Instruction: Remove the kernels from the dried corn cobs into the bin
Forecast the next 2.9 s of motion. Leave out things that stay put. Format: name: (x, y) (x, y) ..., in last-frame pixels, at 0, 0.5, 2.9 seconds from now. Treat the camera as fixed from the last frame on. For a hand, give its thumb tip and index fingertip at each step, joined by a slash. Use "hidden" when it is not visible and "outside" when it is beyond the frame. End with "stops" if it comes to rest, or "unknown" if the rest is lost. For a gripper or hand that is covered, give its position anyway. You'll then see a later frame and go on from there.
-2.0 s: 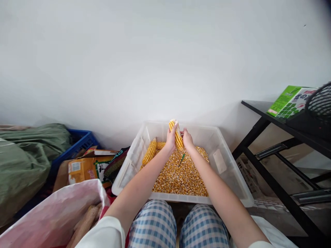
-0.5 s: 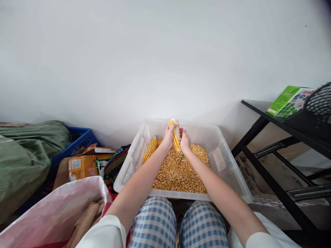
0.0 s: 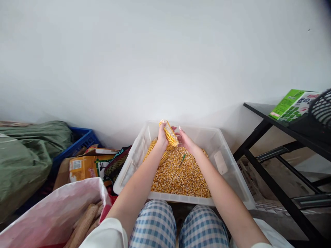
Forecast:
partly shelled yellow corn cob: (170, 134) (166, 131) (166, 146)
left hand: (166, 123)/(172, 125) (157, 125)/(165, 125) (159, 136)/(164, 136)
right hand: (179, 129)/(173, 136) (173, 134)/(172, 133) (170, 140)/(168, 148)

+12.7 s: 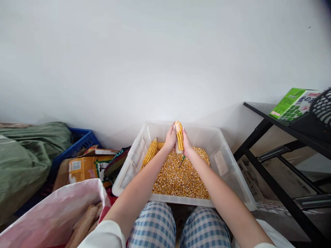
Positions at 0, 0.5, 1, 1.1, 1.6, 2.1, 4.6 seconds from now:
partly shelled yellow corn cob: (179, 137) (179, 139) (178, 137) (179, 138) (179, 137) (186, 132) (185, 145)
left hand: (175, 126)/(177, 122) (179, 129)/(173, 125) (180, 128)/(180, 127) (176, 128)/(180, 129) (176, 128)/(181, 130) unknown
right hand: (183, 130)/(173, 132) (181, 132)/(174, 133) (182, 132)/(176, 132) (182, 132)/(175, 132) (183, 132)/(175, 133) (192, 128)/(183, 129) (192, 132)/(191, 133)

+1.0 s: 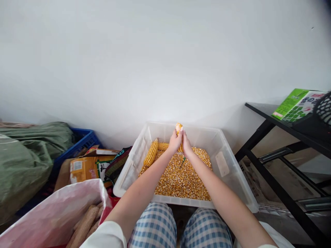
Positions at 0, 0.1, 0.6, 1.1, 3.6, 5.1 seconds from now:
partly shelled yellow corn cob: (179, 138) (180, 139) (180, 138) (187, 133) (187, 146) (187, 143)
right hand: (183, 133)/(177, 133) (183, 133)/(177, 133) (184, 133)/(177, 134) (193, 129)/(184, 130) (194, 133)/(193, 134) (197, 131)/(196, 133)

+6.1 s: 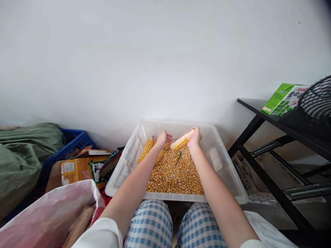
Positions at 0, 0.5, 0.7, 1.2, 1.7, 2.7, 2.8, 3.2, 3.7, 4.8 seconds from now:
partly shelled yellow corn cob: (183, 140) (185, 138) (185, 134) (170, 136) (182, 129) (184, 125) (181, 127) (174, 133) (183, 125) (177, 132)
left hand: (168, 129)/(174, 137) (180, 129)/(182, 139) (175, 126)/(177, 129) (158, 122)/(166, 124) (155, 119)/(168, 116) (153, 117)/(168, 112) (149, 118)/(164, 113) (144, 121)/(156, 114) (179, 137)/(181, 126) (184, 139)/(183, 137)
right hand: (194, 129)/(193, 130) (197, 128)/(194, 131) (201, 129)/(197, 130) (167, 134)/(165, 137) (186, 124)/(180, 125) (188, 120)/(181, 121) (184, 121)/(178, 121) (175, 125)/(170, 128) (187, 122)/(181, 123) (180, 127)/(179, 126)

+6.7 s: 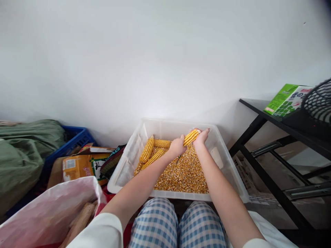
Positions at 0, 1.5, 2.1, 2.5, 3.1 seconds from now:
right hand: (208, 128)/(197, 128) (202, 122)/(193, 125) (209, 124)/(198, 126) (208, 130)/(199, 129) (206, 128)/(198, 128)

